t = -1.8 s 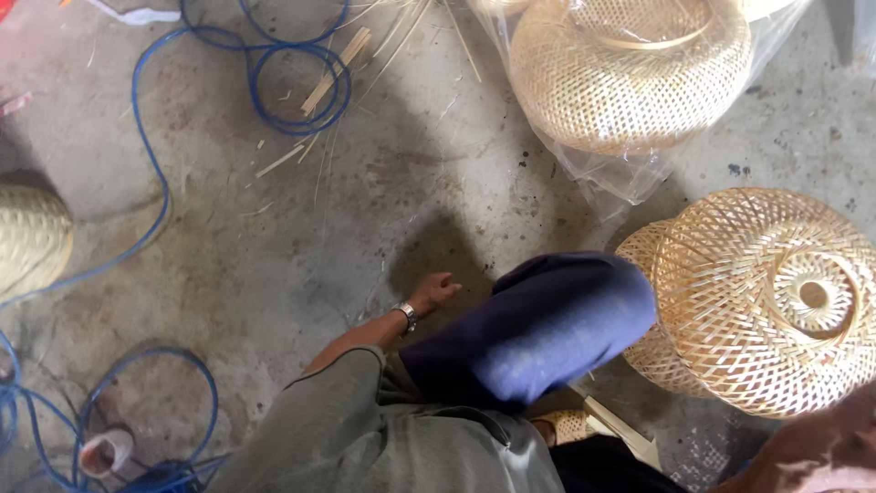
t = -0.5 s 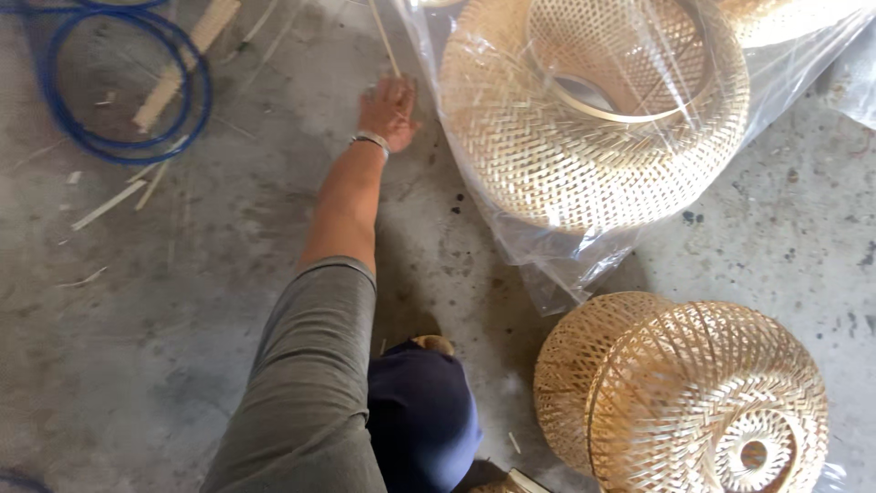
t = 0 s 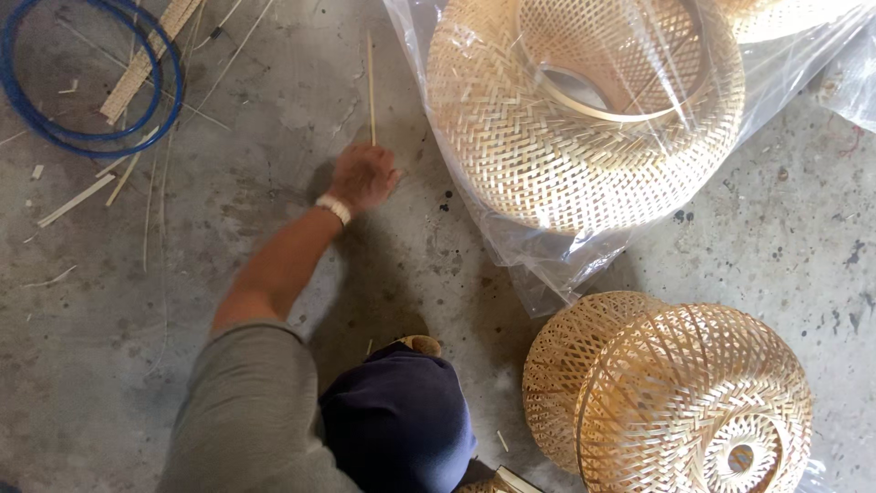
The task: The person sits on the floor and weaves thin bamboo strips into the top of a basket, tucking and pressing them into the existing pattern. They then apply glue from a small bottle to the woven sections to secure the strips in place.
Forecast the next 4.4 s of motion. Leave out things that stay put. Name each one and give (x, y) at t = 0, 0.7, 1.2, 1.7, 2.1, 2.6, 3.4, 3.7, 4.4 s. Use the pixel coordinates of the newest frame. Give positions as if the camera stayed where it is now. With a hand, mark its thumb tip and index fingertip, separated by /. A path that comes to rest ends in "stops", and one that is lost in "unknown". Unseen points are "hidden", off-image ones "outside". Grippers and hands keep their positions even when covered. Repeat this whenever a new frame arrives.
thin bamboo strip: (371, 93) (372, 163) outside hidden outside outside outside outside outside
left hand: (398, 170)/(380, 160) (369, 190)/(364, 184) (513, 313)/(537, 319) outside outside outside outside outside outside

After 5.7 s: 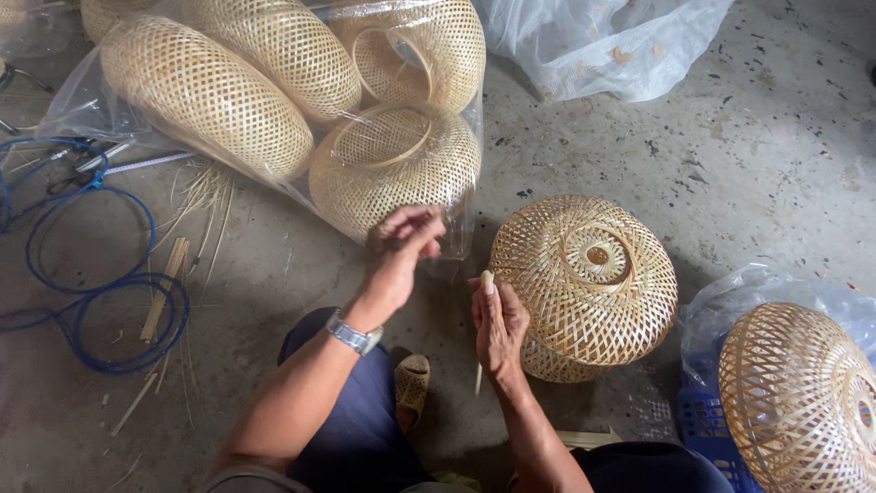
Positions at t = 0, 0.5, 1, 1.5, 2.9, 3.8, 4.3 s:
thin bamboo strip: (483, 336) (494, 361) stops
round woven bamboo basket: (584, 281) (584, 281) (576, 265) (563, 270) hidden (724, 341) (721, 338)
left hand: (440, 232)/(444, 223) (501, 307)/(511, 239) (520, 237)/(492, 219) (490, 250)/(481, 262) unknown
right hand: (481, 285)/(466, 290) (519, 309)/(509, 298) (649, 270)/(644, 276) (672, 290)/(663, 294) outside (696, 450)/(712, 452) (694, 446)/(710, 450)

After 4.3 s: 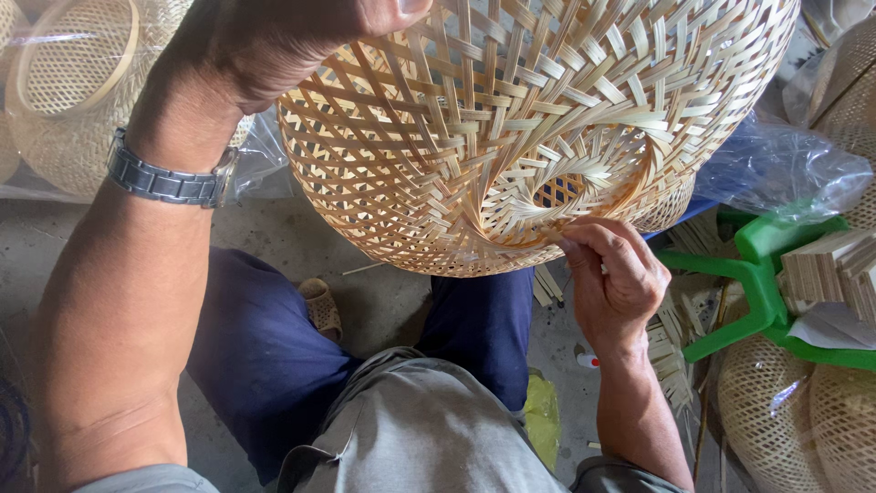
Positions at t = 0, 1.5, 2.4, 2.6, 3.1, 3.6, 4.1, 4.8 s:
round woven bamboo basket: (534, 116) (544, 113) (534, 97) (518, 57) (555, 51) (557, 60) (516, 47) (342, 32)
left hand: (397, 67)/(378, 71) (406, 53)/(383, 67) (373, 89)/outside (387, 152)/outside (439, 233)/(269, 42) (446, 244)/(294, 61) (423, 235)/(265, 81) (215, 143)/(160, 64)
right hand: (561, 234)/(573, 229) (553, 263)/(558, 242) (629, 232)/(698, 196) (570, 235)/(642, 177) (544, 173)/(544, 152) (521, 157)/(536, 156) (497, 155)/(508, 152) (532, 144)/(577, 96)

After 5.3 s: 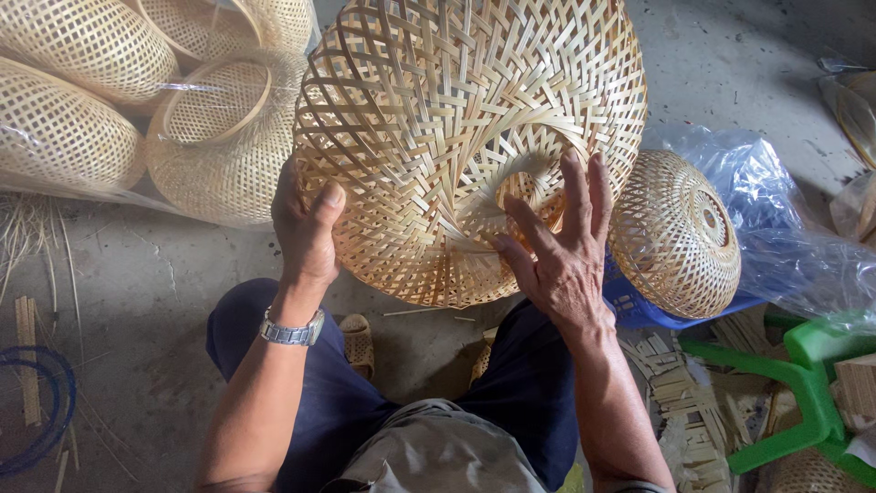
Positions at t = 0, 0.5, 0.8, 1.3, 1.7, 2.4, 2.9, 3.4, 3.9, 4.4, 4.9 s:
thin bamboo strip: (415, 311) (415, 311) (415, 311) (415, 311) (415, 311) (415, 311) (415, 311) (406, 295) (364, 218) (383, 233) (393, 239)
round woven bamboo basket: (468, 140) (435, 142) (425, 143) (466, 173) (462, 191) (465, 184) stops
left hand: (334, 188)/(320, 142) (291, 155)/(307, 140) (294, 131)/(323, 130) (376, 161)/(376, 168) (384, 181)/(390, 192) (356, 216)/(357, 226) (361, 309)/(354, 312) (355, 286)/(353, 283) (337, 187)/(339, 181) (367, 164)/(370, 164) (383, 179)/(389, 172)
right hand: (496, 237)/(508, 202) (579, 183)/(612, 150) (559, 164)/(556, 140) (556, 174)/(546, 173) (539, 197)/(534, 196) (453, 271)/(448, 278) (422, 341)/(415, 324) (411, 337)/(412, 326) (369, 245)/(364, 240) (397, 231)/(390, 227) (401, 205)/(386, 208)

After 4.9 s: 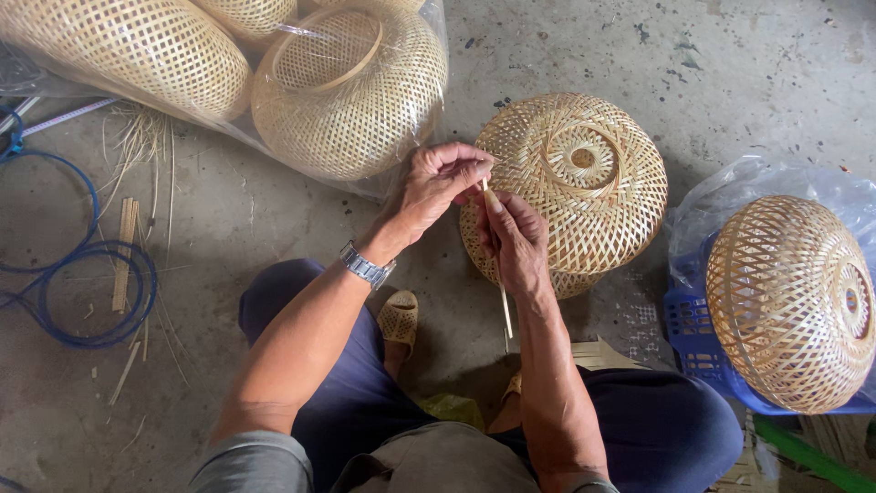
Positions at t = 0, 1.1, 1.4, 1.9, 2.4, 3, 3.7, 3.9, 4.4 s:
thin bamboo strip: (497, 257) (503, 263) (502, 257) (500, 248) (503, 271) (502, 253) (498, 242) (505, 275) (503, 242)
left hand: (484, 167)/(492, 161) (491, 181)/(490, 175) (490, 180)/(488, 175) (491, 180)/(495, 176) (496, 179)/(494, 175) (500, 189)/(505, 176) (487, 179)/(492, 180) (473, 168)/(478, 166) (478, 160)/(483, 148)
right hand: (495, 200)/(478, 199) (496, 198)/(476, 205) (497, 199)/(477, 210) (500, 195)/(482, 217) (502, 197)/(494, 225) (508, 198)/(503, 225) (500, 201)/(480, 206) (510, 196)/(492, 201) (505, 190)/(499, 181)

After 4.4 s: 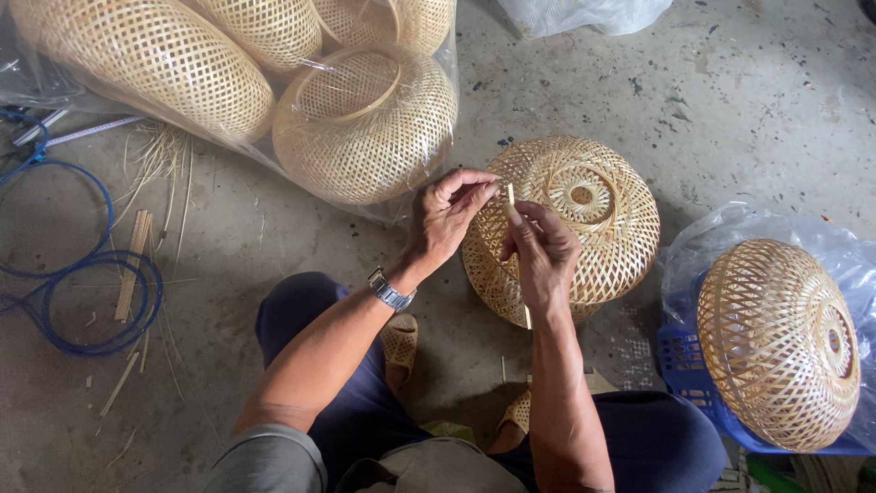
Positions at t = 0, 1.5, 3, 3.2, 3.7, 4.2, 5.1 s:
thin bamboo strip: (519, 256) (515, 265) (499, 237) (502, 236) (506, 232) (511, 228) (516, 280)
left hand: (489, 188)/(493, 178) (495, 202)/(502, 190) (494, 195)/(497, 188) (496, 197)/(499, 190) (496, 205)/(501, 193) (500, 213)/(507, 200) (492, 203)/(501, 195)
right hand: (513, 216)/(508, 208) (508, 224)/(502, 212) (497, 224)/(487, 220) (498, 224)/(491, 212) (503, 223)/(500, 212) (513, 231)/(514, 216) (510, 225)/(487, 224)

